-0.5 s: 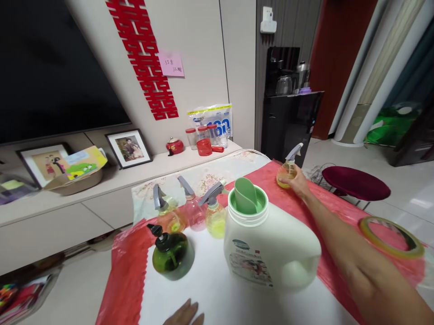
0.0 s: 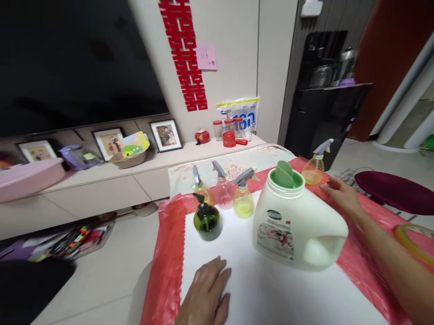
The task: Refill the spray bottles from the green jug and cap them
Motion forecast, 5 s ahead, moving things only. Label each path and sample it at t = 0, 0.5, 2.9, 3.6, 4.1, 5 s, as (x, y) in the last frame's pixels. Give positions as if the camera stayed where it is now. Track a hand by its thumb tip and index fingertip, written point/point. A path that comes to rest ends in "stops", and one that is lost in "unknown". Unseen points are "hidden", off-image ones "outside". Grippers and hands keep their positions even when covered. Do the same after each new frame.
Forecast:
yellow-green spray bottle body: (243, 203) (243, 203) hidden (221, 269) (223, 268) (220, 272)
grey spray head with pale green trigger: (243, 178) (243, 178) (232, 236) (233, 235) (231, 235) (251, 243)
left hand: (221, 291)/(231, 272) (235, 259)/(236, 233) unknown
right hand: (325, 181)/(327, 184) (349, 244)/(351, 245) (202, 274)/(215, 256) (203, 270)/(215, 242) (208, 272)/(231, 227) (209, 270)/(232, 220)

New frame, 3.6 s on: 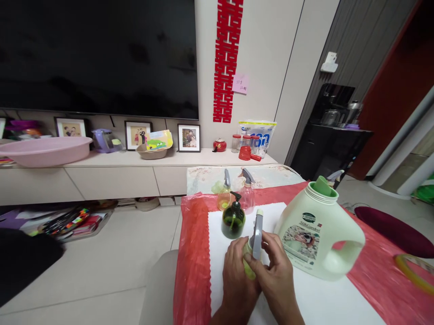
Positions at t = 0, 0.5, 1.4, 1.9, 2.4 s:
grey spray head with pale green trigger: (258, 235) (254, 235) (275, 244) (265, 219) (259, 204)
right hand: (248, 251)/(252, 234) (252, 255)/(266, 224) (257, 250)/(276, 215) unknown

